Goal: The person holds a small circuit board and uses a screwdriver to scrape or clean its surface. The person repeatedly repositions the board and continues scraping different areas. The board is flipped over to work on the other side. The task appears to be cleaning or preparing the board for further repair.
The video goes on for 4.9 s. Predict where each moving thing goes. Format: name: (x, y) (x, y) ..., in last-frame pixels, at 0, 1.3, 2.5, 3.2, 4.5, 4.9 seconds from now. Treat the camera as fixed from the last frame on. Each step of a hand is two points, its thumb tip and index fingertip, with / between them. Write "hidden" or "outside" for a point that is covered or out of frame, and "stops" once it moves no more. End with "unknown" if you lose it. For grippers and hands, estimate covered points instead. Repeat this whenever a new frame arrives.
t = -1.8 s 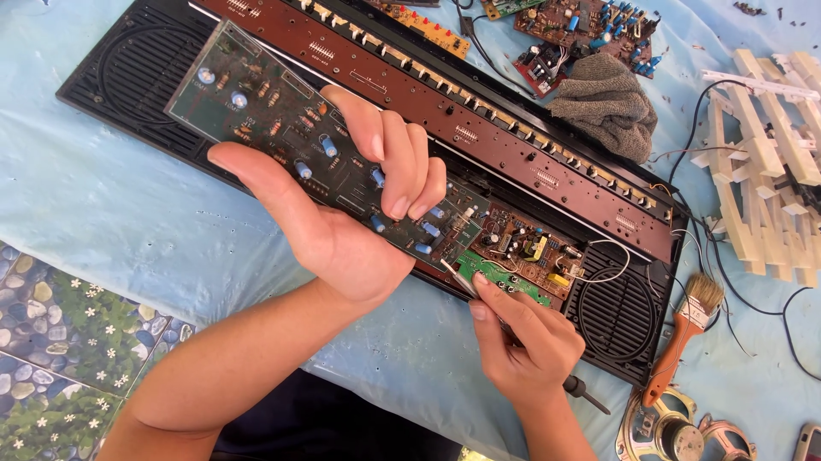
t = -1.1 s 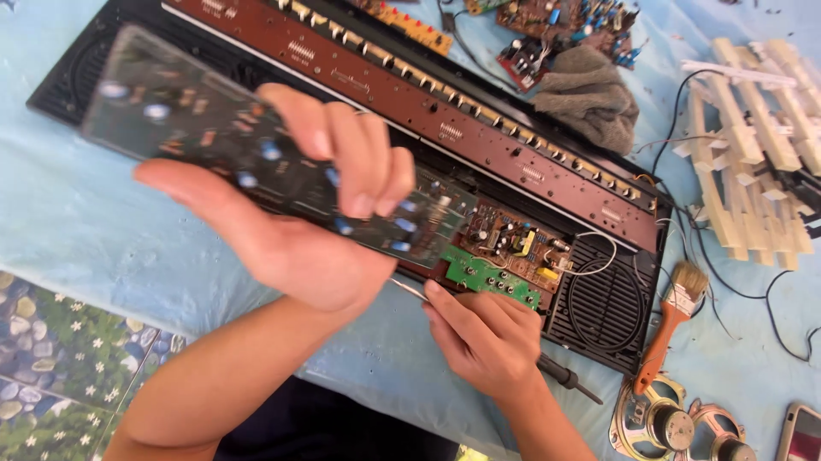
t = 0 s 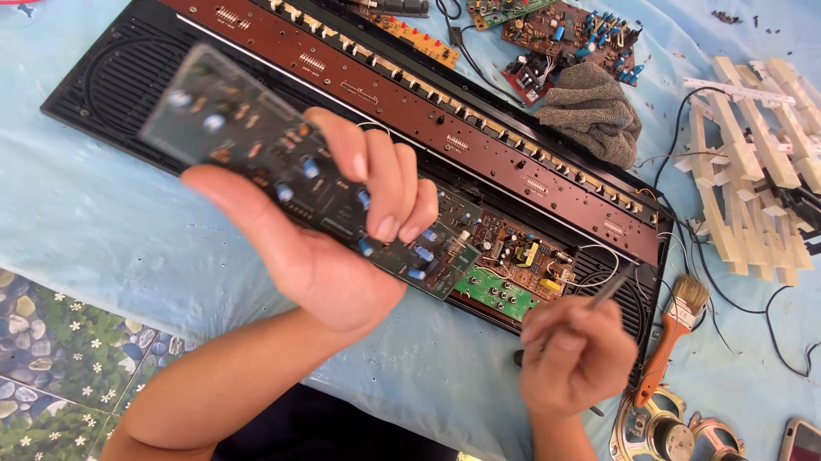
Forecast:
long dark green circuit board: (314, 179) (414, 298) (395, 303) (402, 300) stops
clear-handled screwdriver: (593, 305) (574, 440) (550, 460) (565, 460) outside outside
left hand: (198, 189)/(357, 179) (338, 273)/(440, 283) (308, 300)/(418, 295) (314, 299)/(421, 293) stops
right hand: (571, 333)/(576, 317) (586, 408)/(511, 411) (572, 457)/(494, 415) (585, 441)/(507, 414) (586, 458)/(506, 418) (585, 458)/(508, 419)

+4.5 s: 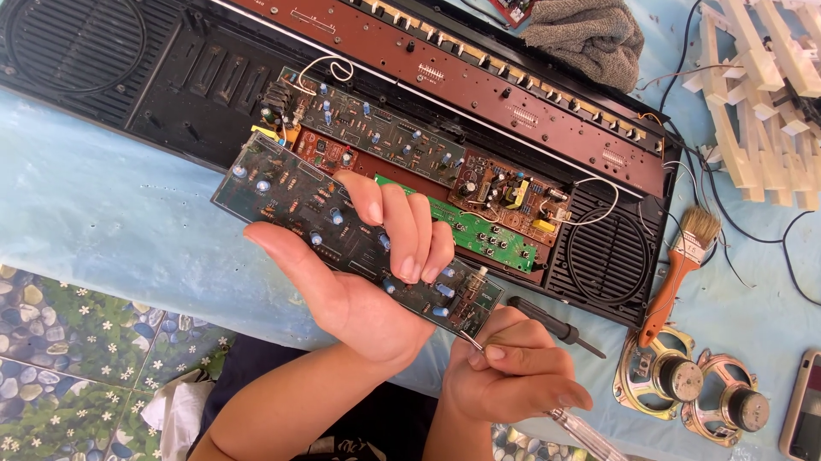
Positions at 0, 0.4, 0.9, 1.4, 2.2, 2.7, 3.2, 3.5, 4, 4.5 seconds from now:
long dark green circuit board: (357, 238) (356, 238) (353, 235) (352, 250) (324, 348) (310, 362) (322, 350) (326, 351) (324, 341) (316, 336)
clear-handled screwdriver: (554, 411) (554, 412) (531, 422) (528, 398) (554, 453) (548, 443) (553, 448) (582, 435) (571, 435) (563, 440)
left hand: (252, 243)/(378, 225) (252, 242)/(377, 229) (250, 240)/(373, 225) (247, 234)/(373, 229) (206, 425)/(323, 341) (199, 448)/(313, 356) (200, 427)/(323, 352) (211, 419)/(332, 351) (208, 401)/(328, 338) (201, 399)/(323, 334)
right hand: (579, 398)/(496, 363) (578, 398)/(497, 364) (558, 417)/(491, 364) (574, 449)/(515, 368) (574, 447)/(499, 390) (564, 429)/(490, 393) (576, 433)/(497, 399) (599, 429)/(503, 400) (583, 431)/(494, 400) (576, 440)/(487, 403)

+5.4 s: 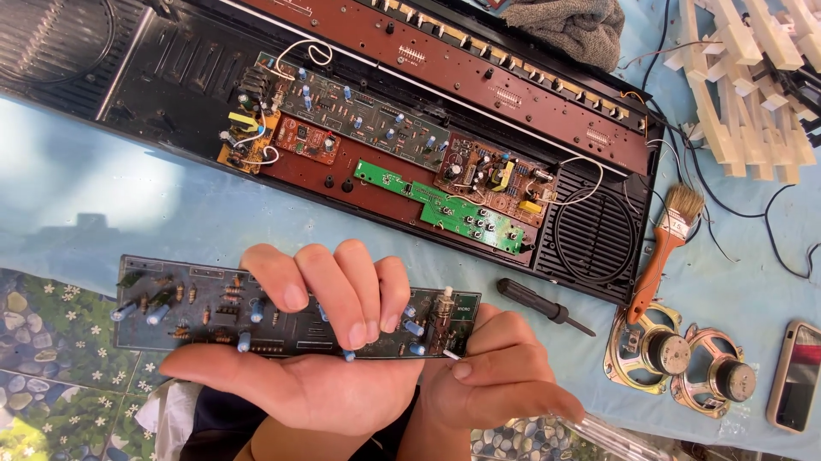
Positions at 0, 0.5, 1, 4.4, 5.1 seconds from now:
long dark green circuit board: (298, 314) (298, 309) (287, 318) (300, 378) (288, 341)
clear-handled screwdriver: (559, 416) (558, 406) (556, 415) (592, 437) (579, 431)
left hand: (174, 364)/(302, 300) (179, 366)/(303, 304) (166, 371)/(296, 307) outside/(308, 362) (152, 398)/(297, 331)
right hand: (470, 342)/(436, 340) (576, 391)/(471, 384) (567, 403)/(463, 387) (599, 411)/(493, 409) (582, 405)/(473, 406)

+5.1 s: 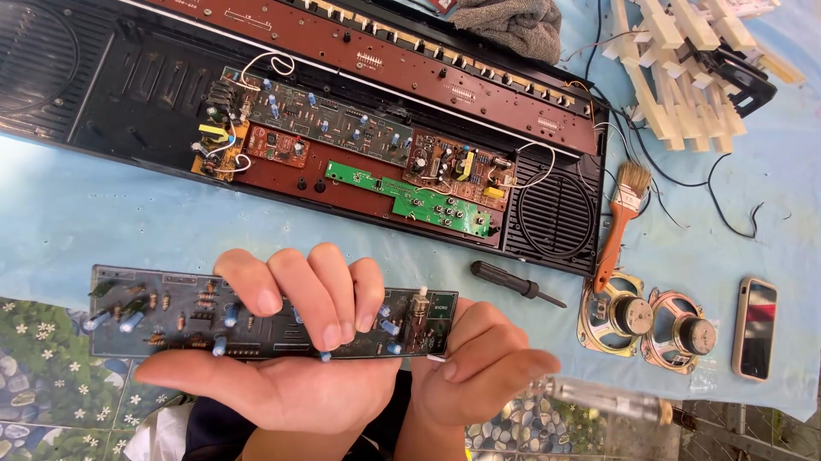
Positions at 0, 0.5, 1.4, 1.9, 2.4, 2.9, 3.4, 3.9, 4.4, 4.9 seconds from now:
long dark green circuit board: (275, 318) (233, 279) (300, 266) (273, 157) (238, 16) (257, 69) (204, 61) (194, 63) (131, 45) (116, 49)
clear-handled screwdriver: (549, 387) (539, 353) (534, 357) (604, 332) (496, 222) (494, 247) (467, 276) (433, 265) (439, 269) (430, 267)
left hand: (156, 372)/(282, 309) (128, 314)/(254, 262) (362, 284)/(356, 224) unknown
right hand: (549, 363)/(455, 379) (549, 327)/(475, 335) (544, 330)/(482, 329) (583, 268)/(558, 297) (473, 193)/(464, 168) (462, 225)/(445, 234) (474, 267)/(472, 272) (426, 265)/(419, 243) (443, 266)/(433, 247) (436, 263)/(427, 244)

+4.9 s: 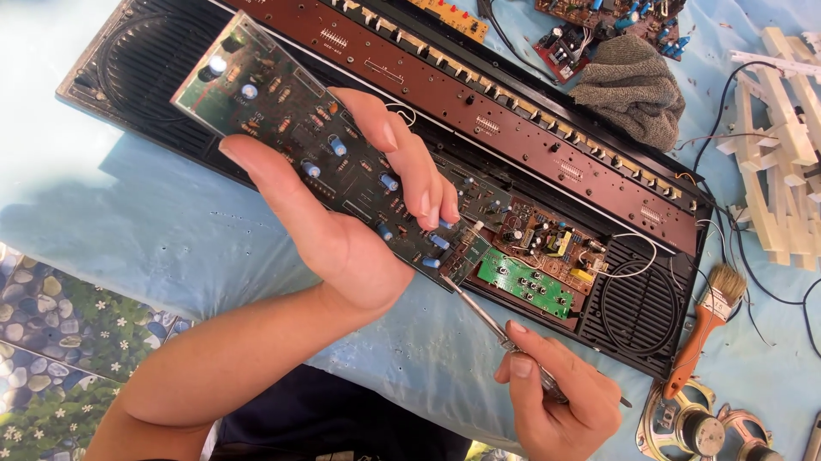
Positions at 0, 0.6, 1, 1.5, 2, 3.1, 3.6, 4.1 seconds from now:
long dark green circuit board: (333, 156) (319, 154) (315, 154) (335, 148) (346, 143) (384, 162) (338, 142) (350, 149)
clear-handled screwdriver: (516, 352) (510, 348) (487, 326) (505, 328) (499, 334) (491, 309) (523, 344) (492, 312)
left hand: (238, 156)/(391, 146) (231, 159)/(383, 148) (214, 149)/(368, 136) (231, 126)/(373, 133) (250, 117)/(383, 130) (319, 161)/(442, 167) (223, 107)/(367, 115) (244, 102)/(380, 123)
right hand: (523, 350)/(516, 327) (489, 337)/(497, 320) (479, 334)/(488, 320) (488, 320)/(489, 303) (479, 322)/(483, 306) (495, 337)/(493, 312) (502, 334)/(510, 317) (486, 324)/(494, 307)

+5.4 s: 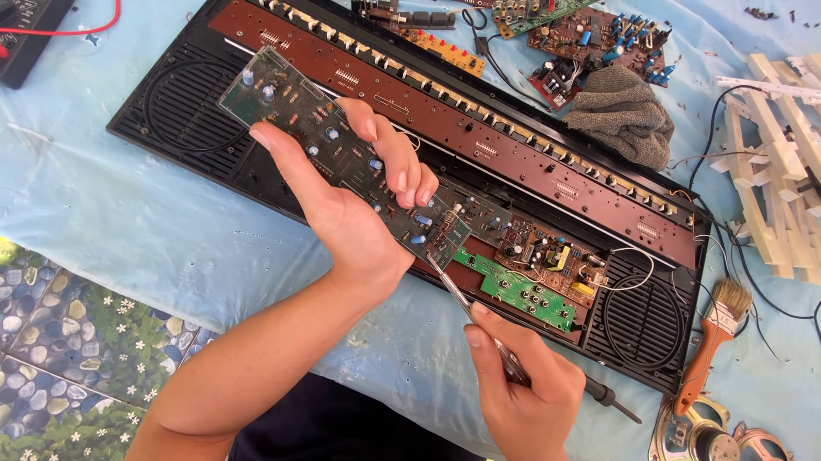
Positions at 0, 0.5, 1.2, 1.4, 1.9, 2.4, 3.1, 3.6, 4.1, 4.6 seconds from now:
long dark green circuit board: (344, 160) (343, 161) (334, 155) (339, 158) (326, 140) (347, 156) (338, 169) (353, 174) stops
clear-handled screwdriver: (493, 339) (491, 332) (492, 324) (493, 329) (497, 331) (549, 325) (503, 323) (503, 337) (505, 347) (514, 338)
left hand: (259, 136)/(374, 143) (253, 135)/(368, 141) (246, 135)/(362, 135) (248, 131)/(365, 138) (238, 126)/(367, 127) (253, 127)/(379, 138) (250, 162)/(381, 156) (262, 161)/(388, 160) (270, 168)/(395, 165) (273, 157)/(395, 163)
right hand: (476, 330)/(480, 315) (477, 324)/(483, 309) (483, 317)/(476, 301) (479, 322)/(483, 301) (488, 328)/(489, 308) (545, 336)/(548, 299) (502, 320)/(499, 311) (489, 327)/(497, 309) (493, 338)/(499, 320) (510, 338)/(518, 324)

